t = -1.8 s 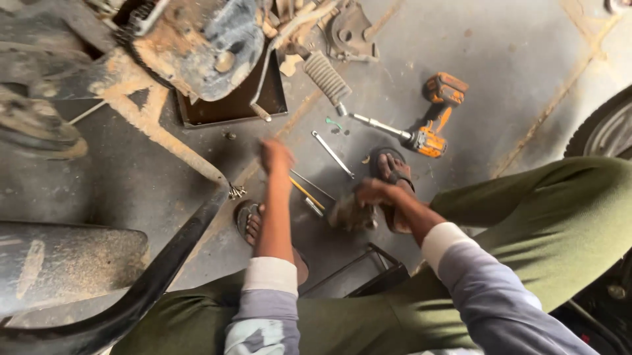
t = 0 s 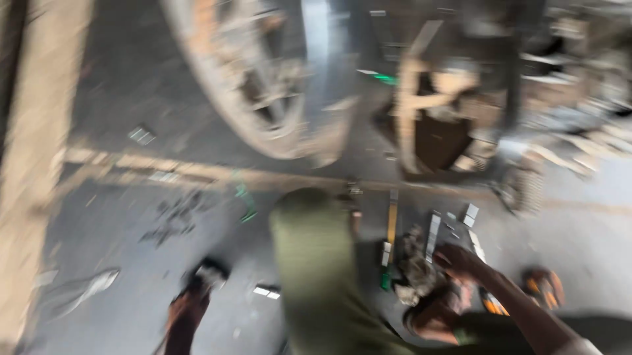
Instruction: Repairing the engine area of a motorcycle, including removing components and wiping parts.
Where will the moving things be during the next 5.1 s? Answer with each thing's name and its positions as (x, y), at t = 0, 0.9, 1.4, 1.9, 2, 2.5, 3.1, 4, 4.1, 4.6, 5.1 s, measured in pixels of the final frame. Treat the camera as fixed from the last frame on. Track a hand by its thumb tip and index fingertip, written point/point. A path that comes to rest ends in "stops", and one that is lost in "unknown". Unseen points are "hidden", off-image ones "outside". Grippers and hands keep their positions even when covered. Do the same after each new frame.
hammer with dark handle: (205, 279) (355, 201) (505, 122) (542, 44) (537, 36) (554, 17) outside outside outside outside outside
right hand: (431, 257)/(431, 255) (449, 306)/(423, 266) (500, 190)/(527, 156) (589, 85)/(583, 74) (599, 64)/(588, 52) (610, 23)/(612, 23) (630, 3)/outside (621, 16)/outside (628, 12)/outside outside outside

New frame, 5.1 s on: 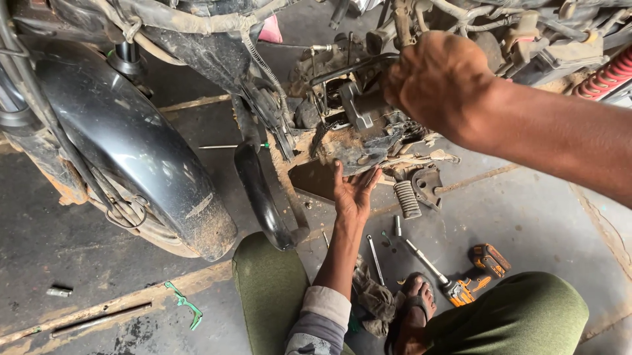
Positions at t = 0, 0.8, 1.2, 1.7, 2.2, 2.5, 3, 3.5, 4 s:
hammer with dark handle: (369, 103) (377, 96) (377, 94) (383, 102) (382, 104) (384, 94) (388, 112) (379, 107) (376, 90)
right hand: (435, 105)/(412, 87) (429, 99)/(417, 83) (436, 99)/(415, 87) (444, 105)/(425, 88) (436, 103)/(432, 89) (453, 96)/(439, 79) (461, 113)/(451, 100) (442, 106)/(423, 93) (442, 103)/(412, 87)

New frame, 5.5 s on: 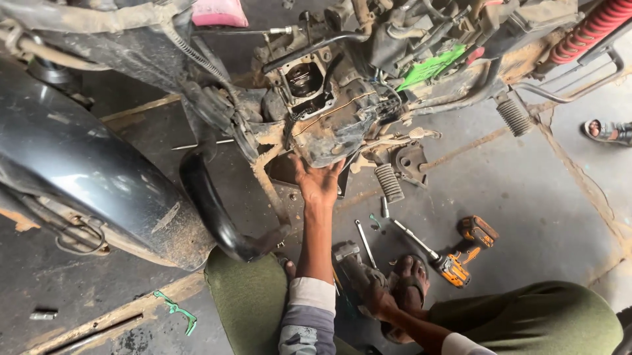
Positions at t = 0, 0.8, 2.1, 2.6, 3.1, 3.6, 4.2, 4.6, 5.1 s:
hammer with dark handle: (355, 273) (375, 292) stops
grey metal engine side cover: (330, 137) (325, 130) (323, 132) (319, 133) (317, 132) (320, 139) (322, 136) stops
left hand: (289, 157)/(310, 139) (278, 147)/(297, 127) (279, 147)/(298, 129) (274, 149)/(288, 131) (276, 150)/(293, 131) (277, 156)/(292, 134) (281, 151)/(296, 135) stops
right hand: (366, 307)/(368, 295) (343, 99)/(367, 104) (342, 106)/(365, 107) (334, 104)/(360, 118) (338, 105)/(367, 105) (336, 112)/(369, 102) (340, 111)/(362, 117) (341, 109)/(372, 101) (340, 107)/(374, 99)

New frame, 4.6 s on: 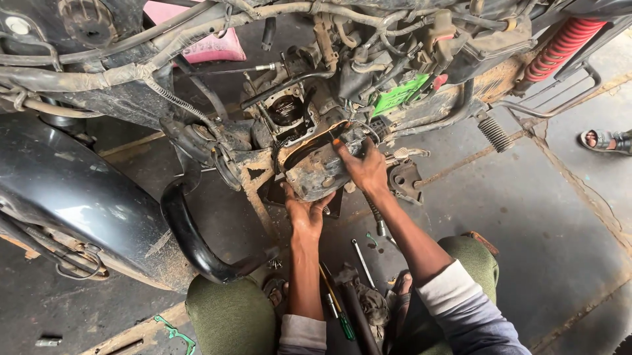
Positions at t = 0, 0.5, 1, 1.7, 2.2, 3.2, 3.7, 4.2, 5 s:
grey metal engine side cover: (321, 171) (320, 169) (321, 173) (320, 172) (318, 175) (322, 191) (336, 195) (353, 198) (337, 202)
left hand: (283, 186)/(301, 172) (282, 185)/(299, 172) (282, 188)/(297, 175) (282, 188)/(296, 176) (280, 190)/(296, 177) (277, 208)/(286, 190) (304, 215)/(316, 201) (329, 223)/(342, 209) (300, 214)/(299, 202)
right hand: (338, 146)/(367, 139) (336, 145)/(369, 137) (337, 149)/(370, 140) (336, 146)/(368, 137) (339, 154)/(366, 143) (340, 164)/(361, 145) (348, 172)/(358, 142) (356, 156)/(357, 146) (380, 150)/(359, 152)

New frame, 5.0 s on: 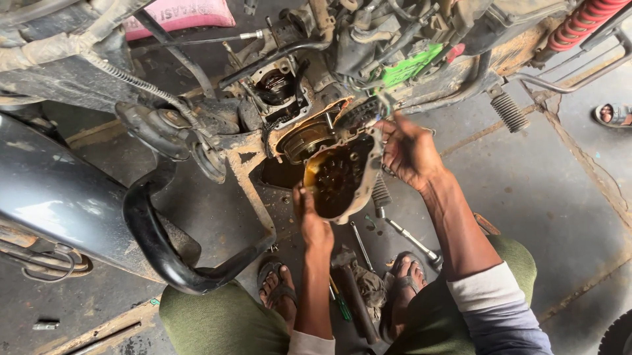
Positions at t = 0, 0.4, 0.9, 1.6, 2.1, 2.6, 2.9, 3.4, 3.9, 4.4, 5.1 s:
grey metal engine side cover: (343, 177) (345, 181) (328, 191) (339, 192) (342, 195) (343, 194) (342, 195) (342, 193) (344, 193) (342, 196) (337, 192)
sleeved stator wire lead: (383, 103) (380, 123) (376, 145) (392, 123) (370, 108) (387, 131) (399, 124) (405, 133) (390, 112) (390, 112) (382, 89)
left hand: (303, 191)/(301, 178) (319, 197)/(323, 186) (309, 203)/(328, 198) (309, 201)/(319, 192) (311, 208)/(318, 195) (308, 208)/(312, 194) (307, 208)/(311, 196) (305, 208)/(307, 195) (310, 205)/(310, 192) (308, 202)/(314, 190) (298, 201)/(301, 189)
right hand: (391, 119)/(367, 122) (365, 158)/(367, 129) (388, 128)/(387, 125) (380, 142)/(395, 129) (365, 126)/(370, 121) (400, 115)/(394, 131) (411, 142)/(411, 160) (416, 162)/(413, 170) (439, 177)/(432, 183) (478, 123)/(510, 91) (381, 92)/(387, 79)

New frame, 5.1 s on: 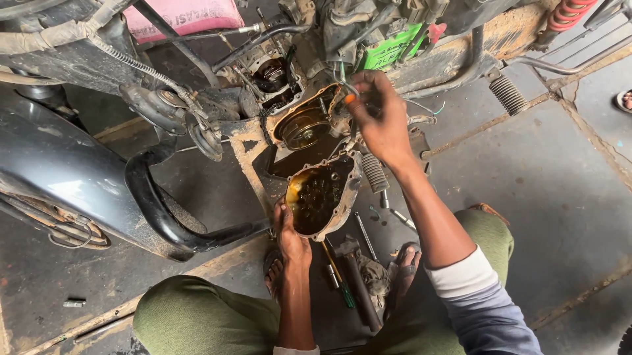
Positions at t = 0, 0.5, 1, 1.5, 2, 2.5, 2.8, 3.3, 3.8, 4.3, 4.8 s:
sleeved stator wire lead: (352, 95) (348, 85) (349, 100) (351, 99) (352, 97) (348, 86) (354, 83) (355, 85) (357, 77) (358, 78) (358, 87)
right hand: (351, 98)/(356, 84) (346, 76)/(348, 67) (356, 83)/(347, 77) (385, 64)/(385, 65) (358, 74)/(360, 85) (333, 74)/(331, 73) (340, 78)/(336, 78) (337, 88)/(334, 84) (336, 65)/(330, 74) (341, 91)/(341, 87) (338, 87)/(337, 95)

